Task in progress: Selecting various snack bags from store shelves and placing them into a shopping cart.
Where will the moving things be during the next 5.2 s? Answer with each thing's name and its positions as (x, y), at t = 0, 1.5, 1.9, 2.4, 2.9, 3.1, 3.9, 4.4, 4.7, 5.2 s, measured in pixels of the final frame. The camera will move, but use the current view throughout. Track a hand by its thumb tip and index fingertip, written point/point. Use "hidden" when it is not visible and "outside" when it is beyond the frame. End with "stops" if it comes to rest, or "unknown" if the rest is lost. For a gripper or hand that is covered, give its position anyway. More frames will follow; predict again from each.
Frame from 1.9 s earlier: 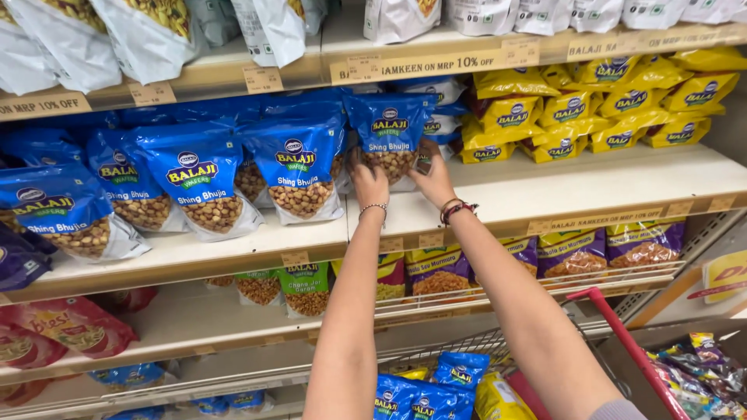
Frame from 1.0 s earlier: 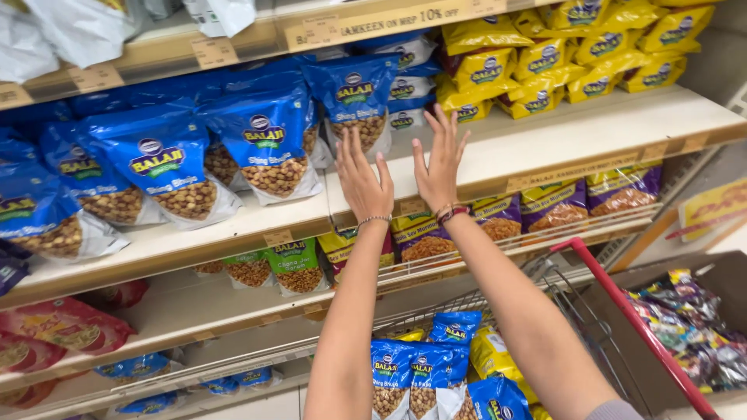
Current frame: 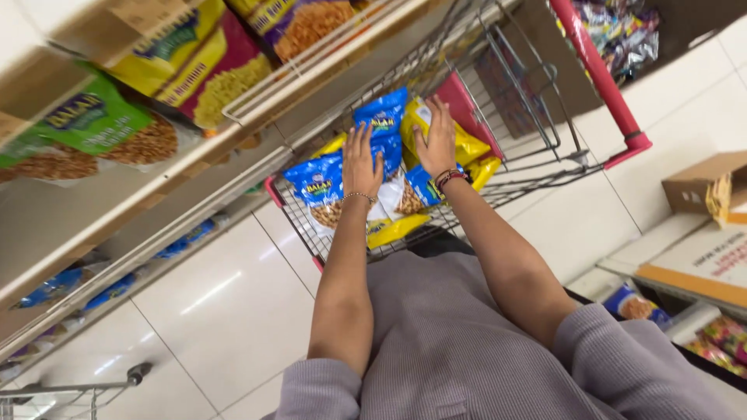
blue Balaji Shing Bhujia bag: (383, 177) (425, 136) (410, 77) outside outside outside outside outside outside outside
left hand: (379, 150)/(369, 122) (414, 149)/(406, 144) (394, 94)/(386, 88) outside outside outside outside outside outside (358, 81)/(336, 47)
right hand: (417, 126)/(431, 98) (443, 154)/(444, 147) (434, 93)/(437, 79) outside outside outside outside outside outside (374, 64)/(385, 23)

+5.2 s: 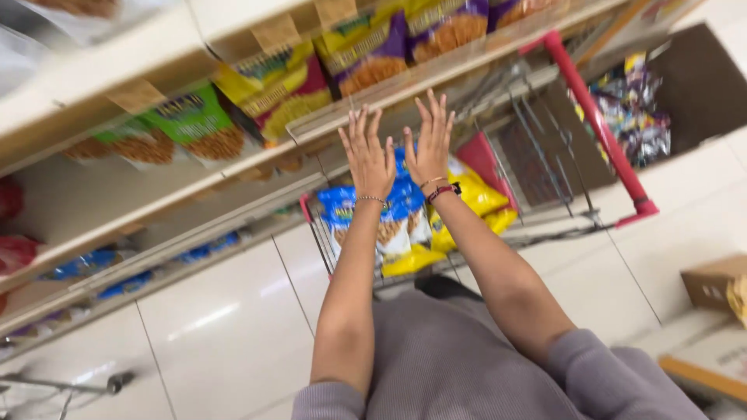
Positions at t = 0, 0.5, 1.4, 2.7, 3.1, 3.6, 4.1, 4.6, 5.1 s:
blue Balaji Shing Bhujia bag: (394, 222) (389, 213) (394, 211) (424, 125) (500, 49) outside outside outside outside
left hand: (390, 139)/(377, 109) (386, 233)/(369, 219) (389, 234)/(373, 224) (410, 144)/(393, 139) (473, 78)/(450, 67) outside outside outside outside
right hand: (406, 127)/(421, 97) (413, 220)/(414, 211) (408, 224)/(412, 218) (442, 138)/(445, 128) (519, 72)/(526, 61) outside outside outside outside

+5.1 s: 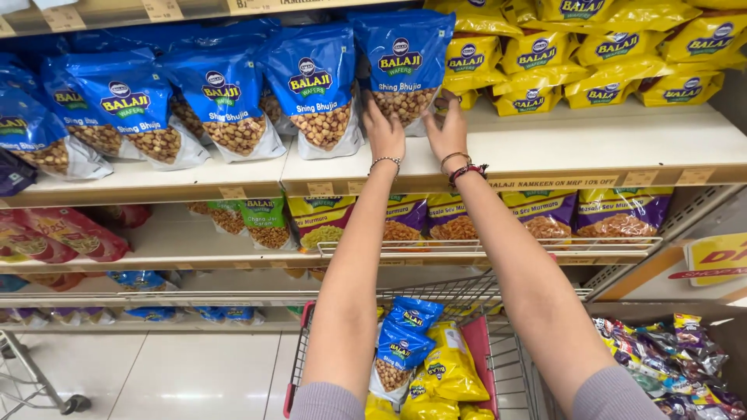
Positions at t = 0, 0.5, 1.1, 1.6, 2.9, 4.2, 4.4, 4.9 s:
blue Balaji Shing Bhujia bag: (397, 360) (397, 360) (397, 360) (389, 370) (345, 336) (215, 116) (208, 107) (202, 106)
left hand: (394, 112)/(364, 89) (380, 188)/(379, 166) (350, 322)/(341, 304) (372, 386)/(358, 368) (324, 352)/(323, 351) (196, 138)/(180, 123) (195, 129)/(180, 119) (189, 132)/(151, 113)
right hand: (425, 112)/(444, 90) (416, 185)/(419, 160) (387, 322)/(392, 305) (409, 406)/(404, 392) (351, 339)/(360, 329) (239, 129)/(245, 113) (227, 126)/(242, 104) (229, 144)/(236, 117)

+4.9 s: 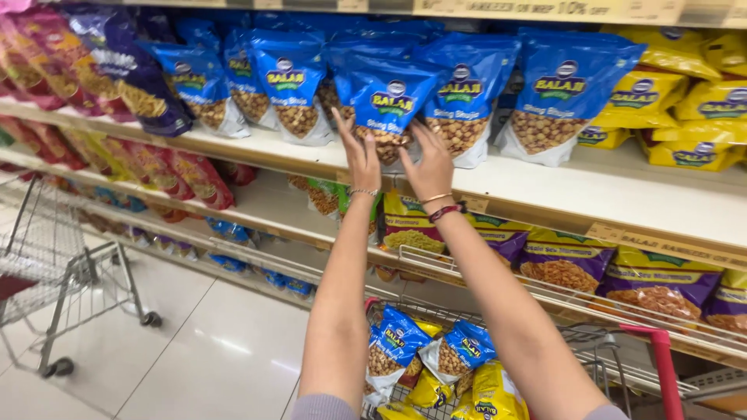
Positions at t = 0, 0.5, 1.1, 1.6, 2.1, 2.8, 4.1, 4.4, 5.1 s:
blue Balaji Shing Bhujia bag: (390, 346) (390, 346) (390, 346) (390, 346) (402, 340) (402, 343) (394, 198) (347, 130) (299, 92)
left hand: (370, 132)/(342, 109) (387, 141)/(365, 114) (401, 180)/(392, 153) (396, 298)/(389, 274) (384, 365)/(376, 342) (386, 361)/(379, 352) (364, 214)/(361, 210) (312, 147)/(312, 144) (284, 119)/(270, 102)
right hand: (401, 148)/(414, 124) (406, 147)/(419, 121) (437, 189)/(433, 165) (433, 307)/(431, 287) (427, 381)/(430, 365) (419, 360)/(422, 361) (431, 212)/(429, 207) (383, 149)/(382, 143) (319, 127)/(335, 101)

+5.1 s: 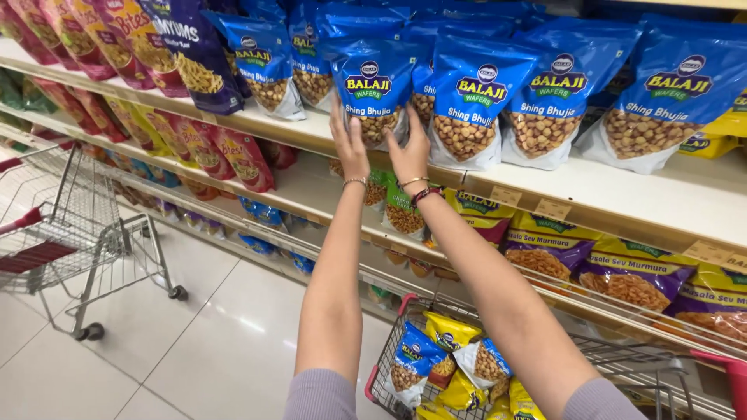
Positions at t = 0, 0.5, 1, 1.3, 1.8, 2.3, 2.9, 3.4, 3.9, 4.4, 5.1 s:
blue Balaji Shing Bhujia bag: (370, 91) (379, 77) (376, 87) (376, 78) stops
blue Balaji Shing Bhujia bag: (484, 362) (484, 362) (484, 362) (484, 362) (484, 362) (484, 362) (523, 379) (512, 371) (444, 300) (339, 162) (296, 55)
left hand: (349, 119)/(333, 100) (369, 102)/(351, 82) (369, 114)/(348, 91) (361, 125)/(346, 102) (397, 218)/(391, 195) (469, 357)/(467, 335) (500, 384)/(494, 354) (494, 365)/(483, 360) (428, 307)/(421, 304) (313, 178)/(306, 173) (263, 79)/(259, 70)
right hand: (386, 131)/(408, 103) (391, 116)/(412, 90) (399, 141)/(410, 101) (398, 158)/(406, 120) (428, 248)/(429, 222) (498, 381)/(512, 357) (523, 400)/(531, 386) (519, 387)/(523, 382) (461, 317)/(473, 305) (361, 186)/(379, 165) (290, 98)/(316, 53)

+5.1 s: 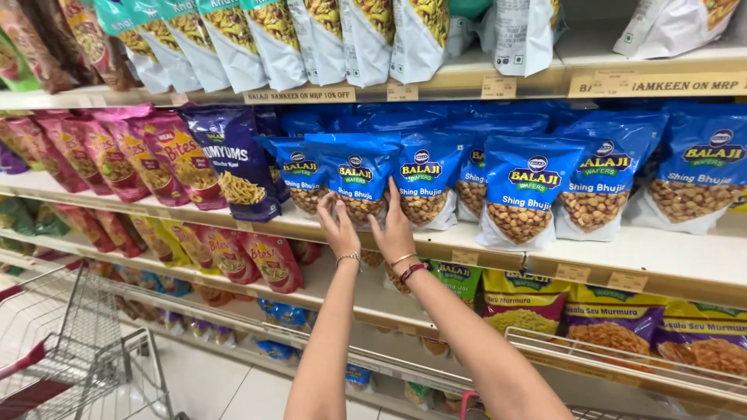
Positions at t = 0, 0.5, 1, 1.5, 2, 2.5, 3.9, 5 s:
blue Balaji Shing Bhujia bag: (356, 176) (350, 175) (359, 176) (406, 183) stops
blue Balaji Shing Bhujia bag: outside outside outside outside outside outside outside (635, 247)
left hand: (339, 202)/(332, 195) (356, 226)/(343, 182) (357, 225)/(352, 179) (397, 231)/(393, 194) (506, 332)/(503, 300) outside outside (675, 282)/(644, 252)
right hand: (369, 217)/(394, 177) (362, 219)/(362, 178) (375, 223)/(368, 176) (422, 232)/(423, 195) (527, 333)/(540, 303) outside outside outside

